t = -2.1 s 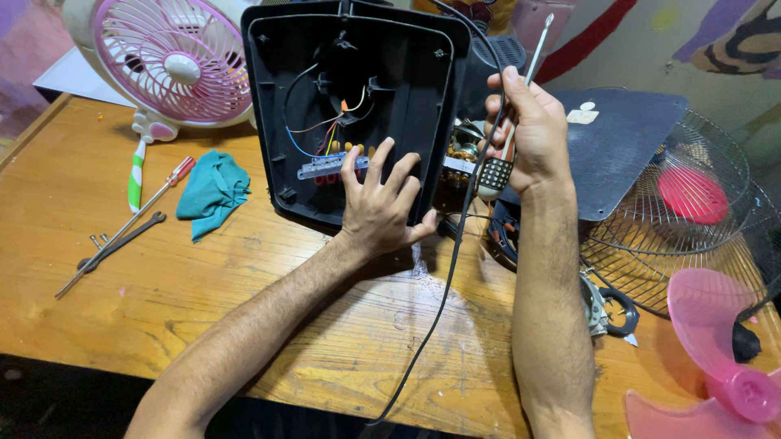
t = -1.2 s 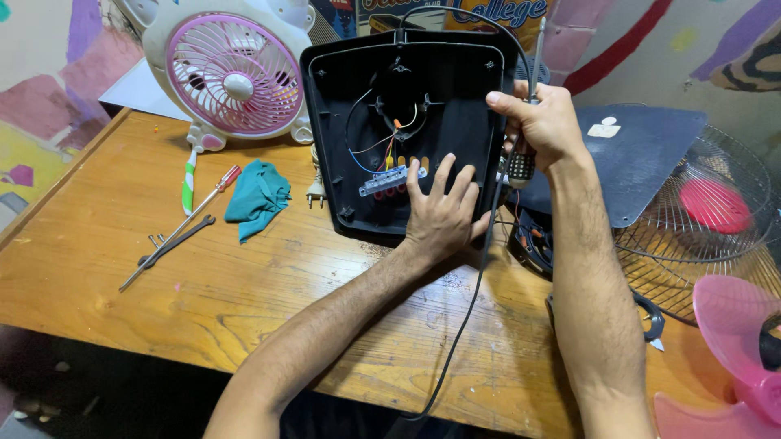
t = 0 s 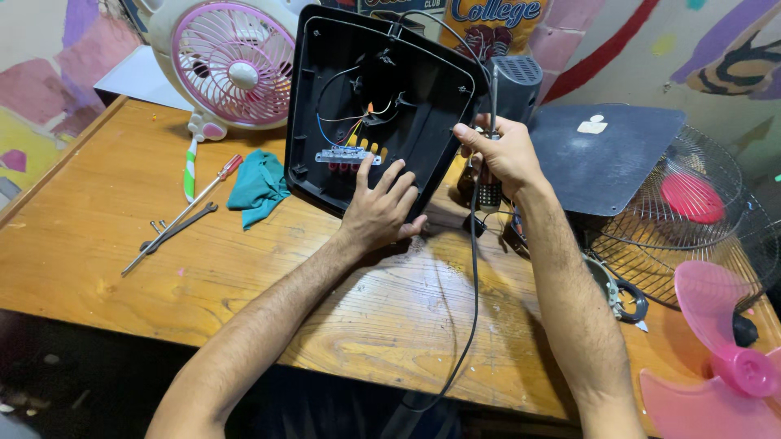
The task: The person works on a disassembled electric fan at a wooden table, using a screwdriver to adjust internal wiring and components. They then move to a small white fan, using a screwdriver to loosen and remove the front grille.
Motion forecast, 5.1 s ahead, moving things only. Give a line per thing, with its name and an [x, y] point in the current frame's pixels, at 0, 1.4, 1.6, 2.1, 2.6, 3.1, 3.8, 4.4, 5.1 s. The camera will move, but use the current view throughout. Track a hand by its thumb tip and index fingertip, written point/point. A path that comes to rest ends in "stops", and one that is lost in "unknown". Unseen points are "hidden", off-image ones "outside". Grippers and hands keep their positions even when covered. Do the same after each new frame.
black power cord: [473, 232] [521, 209] [524, 207] [519, 193] [551, 204] [540, 204] [524, 205] [538, 198] [552, 56]
screwdriver with stars-and-stripes handle: [491, 152] [551, 133] [556, 159] [565, 189] [641, 132] [638, 155] [609, 175] [645, 109] [638, 111]
left hand: [424, 216]/[406, 191] [528, 235]/[514, 252] [550, 156]/[538, 180] [554, 87]/[548, 114] [542, 264]/[522, 272] [589, 147]/[579, 174] [601, 68]/[586, 97] [540, 232]/[522, 257] [531, 121]/[531, 115]
right hand: [458, 129]/[467, 134] [562, 70]/[527, 94] [560, 106]/[525, 125] [538, 158]/[534, 165] [640, 84]/[629, 98] [649, 96]/[618, 116] [589, 136]/[583, 144] [664, 45]/[649, 59] [644, 61]/[637, 59]

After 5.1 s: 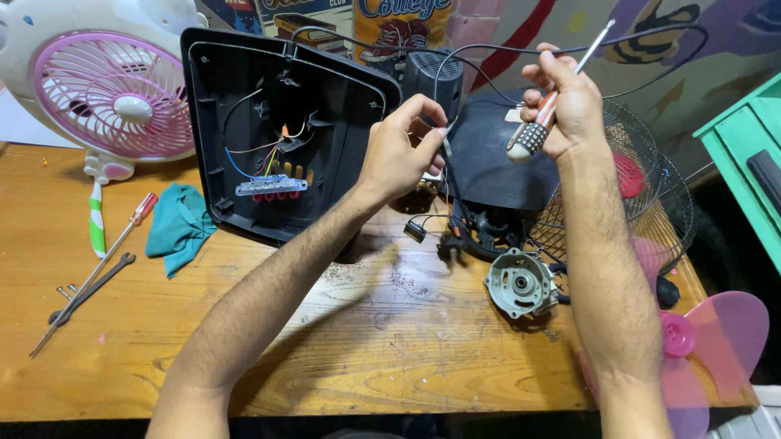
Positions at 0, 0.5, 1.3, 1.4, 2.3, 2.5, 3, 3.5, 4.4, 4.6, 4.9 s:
black fan base: [287, 137] [287, 137] [287, 137] [287, 137] [313, 138] [320, 135] [346, 148] [333, 155] stops
black power cord: [470, 49] [455, 60] [490, 75] [364, 242] stops
screwdriver with stars-and-stripes handle: [552, 104] [520, 144] [462, 168] [443, 174] [274, 259] [277, 256] [260, 257] [241, 257] [216, 265] [194, 275] [231, 273]
left hand: [444, 129]/[444, 123] [438, 145]/[431, 130] [422, 185]/[398, 176] [404, 187]/[383, 181] [242, 236]/[201, 198] [244, 240]/[207, 199] [261, 247]/[230, 211] [230, 248]/[222, 221] [210, 248]/[212, 242] [173, 253]/[170, 246] [67, 288]/[81, 271]
right hand: [549, 54]/[544, 51] [501, 104]/[493, 99] [436, 140]/[428, 121] [419, 158]/[410, 126] [278, 266]/[268, 229] [279, 263]/[272, 229] [271, 266]/[260, 237] [271, 269]/[272, 252] [251, 262]/[246, 250] [232, 262]/[219, 250] [156, 278]/[136, 271]

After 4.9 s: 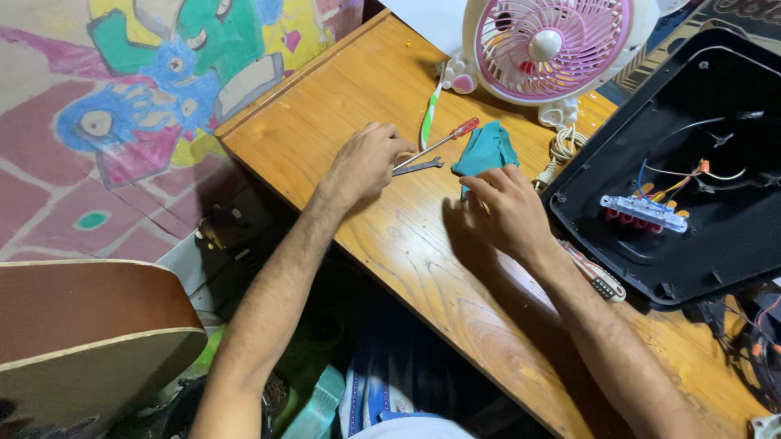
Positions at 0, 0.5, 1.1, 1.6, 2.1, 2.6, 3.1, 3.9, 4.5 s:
long red-handled screwdriver: [425, 151] [425, 151] [425, 151] [418, 152] [418, 153] [419, 154] [457, 101] [529, 150] [518, 144]
green and white toothbrush: [431, 112] [431, 112] [431, 112] [431, 112] [431, 112] [431, 112] [431, 112] [416, 67] [354, 67]
teal cloth: [487, 150] [487, 150] [487, 150] [487, 150] [487, 150] [487, 150] [487, 150] [483, 160] [473, 158]
small metal bolts: [389, 159] [388, 155] [387, 152] hidden hidden hidden [289, 102] stops
left hand: [396, 157]/[412, 150] [383, 161]/[386, 157] [382, 154]/[389, 149] [370, 144]/[365, 136] [315, 104]/[307, 98] [311, 93]/[303, 83] [417, 106]/[397, 100] [407, 92]/[398, 81] [339, 87]/[337, 74]
right hand: [470, 199]/[465, 183] [413, 170]/[400, 160] [413, 168]/[402, 156] [418, 165]/[399, 154] [422, 168]/[402, 155] [423, 165]/[400, 156] [440, 104]/[439, 90] [480, 141]/[507, 136] [484, 139]/[490, 132]

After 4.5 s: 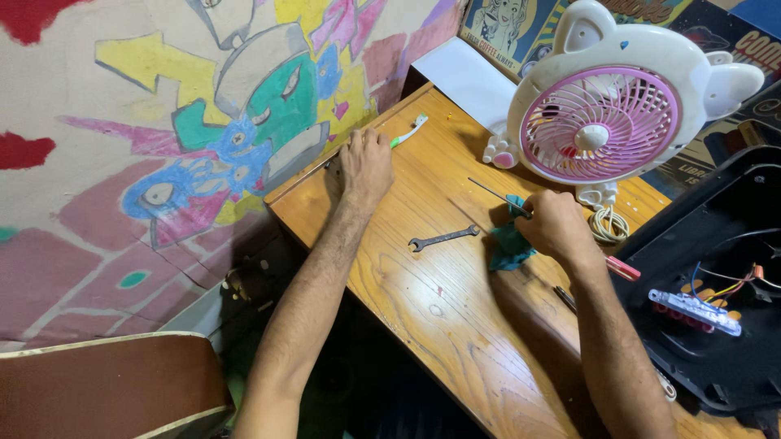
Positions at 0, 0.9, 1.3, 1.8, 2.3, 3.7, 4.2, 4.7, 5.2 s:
long red-handled screwdriver: [555, 229] [454, 133] [427, 133] [403, 146] [407, 150] [396, 129] [414, 119] [494, 164] [686, 75]
metal wrench: [444, 238] [444, 238] [444, 238] [444, 238] [432, 237] [411, 161] stops
green and white toothbrush: [398, 140] [386, 131] [378, 144] stops
teal cloth: [510, 239] [403, 155] [404, 148] [406, 149] [403, 158] stops
left hand: [379, 154]/[379, 142] [375, 143]/[372, 139] [413, 165]/[395, 142] [396, 169]/[386, 158] [397, 174]/[388, 167] [388, 153]/[383, 144] [399, 158]/[395, 148] [488, 181]/[473, 157] [606, 112]/[610, 73]
right hand: [522, 221]/[528, 214] [424, 112]/[435, 123] [430, 106]/[429, 114] [418, 127]/[425, 138] [449, 246]/[430, 235] [413, 147]/[416, 153] [415, 136]/[410, 140] [508, 129]/[500, 142] [671, 93]/[693, 79]

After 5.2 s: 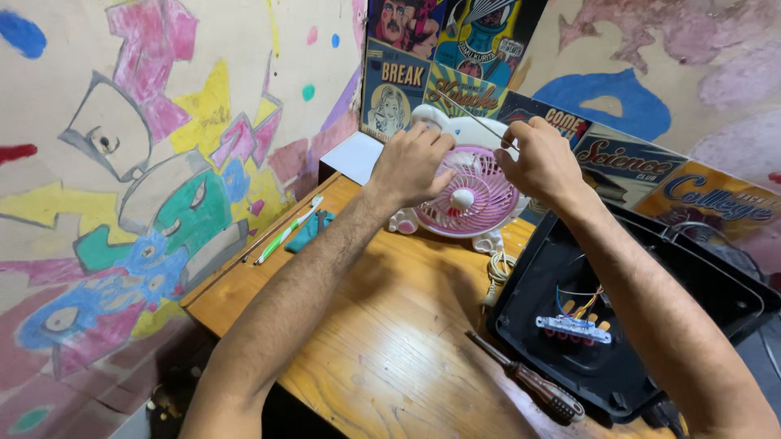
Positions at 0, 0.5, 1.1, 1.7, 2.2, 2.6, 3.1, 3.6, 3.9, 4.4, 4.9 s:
long red-handled screwdriver: [506, 140] [514, 142] [519, 148] [482, 156] [474, 168] [474, 175] [450, 201] [442, 220] [479, 200] [523, 171] [526, 188]
small white and pink fan: [464, 185] [460, 191] [459, 192] [423, 198] [418, 204] [419, 204] [417, 199] [417, 199] [414, 197] [414, 197] [412, 190]
left hand: [453, 175]/[446, 148] [452, 183]/[458, 118] [423, 163]/[456, 119] [382, 166]/[415, 124] [415, 214]/[404, 181] [422, 229]/[409, 214] [419, 231]/[410, 213] [422, 231]/[406, 211] [423, 232]/[408, 211] [413, 229]/[400, 210] [401, 232]/[385, 210]
right hand: [496, 155]/[508, 143] [492, 173]/[511, 122] [502, 182]/[507, 153] [463, 190]/[469, 156] [455, 192]/[464, 168] [461, 181]/[481, 146] [444, 210]/[456, 189] [443, 221]/[450, 201] [462, 193]/[511, 163] [478, 185]/[500, 175] [467, 195]/[490, 185]

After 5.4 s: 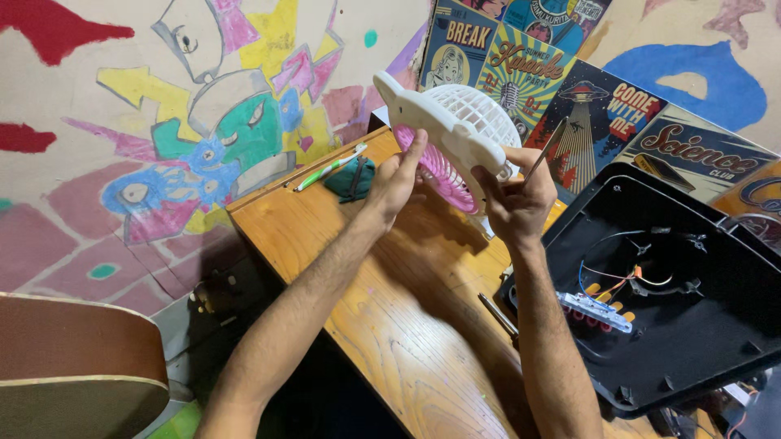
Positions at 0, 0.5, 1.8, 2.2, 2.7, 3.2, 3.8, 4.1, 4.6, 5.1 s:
long red-handled screwdriver: [532, 171] [458, 190] [450, 180] [446, 184] [439, 188] [435, 197] [418, 207] [414, 206] [426, 198] [457, 185]
small white and pink fan: [451, 146] [427, 154] [413, 202] [416, 211] [420, 207] [427, 208] [435, 209] [435, 205] [433, 204] [433, 199]
left hand: [421, 135]/[431, 166] [416, 152]/[421, 155] [402, 247]/[404, 243] [398, 267]/[392, 250] [388, 258]/[389, 237] [386, 255]/[386, 230] [382, 249]/[383, 224] [379, 244]/[380, 215] [377, 240]/[378, 205] [380, 234]/[365, 178]
right hand: [477, 169]/[496, 151] [429, 213]/[445, 186] [451, 191]/[439, 183] [448, 194]/[439, 184] [444, 201]/[435, 193] [442, 209]/[437, 200] [424, 219]/[426, 206] [423, 221]/[423, 208] [436, 214]/[436, 200] [466, 203]/[466, 189]

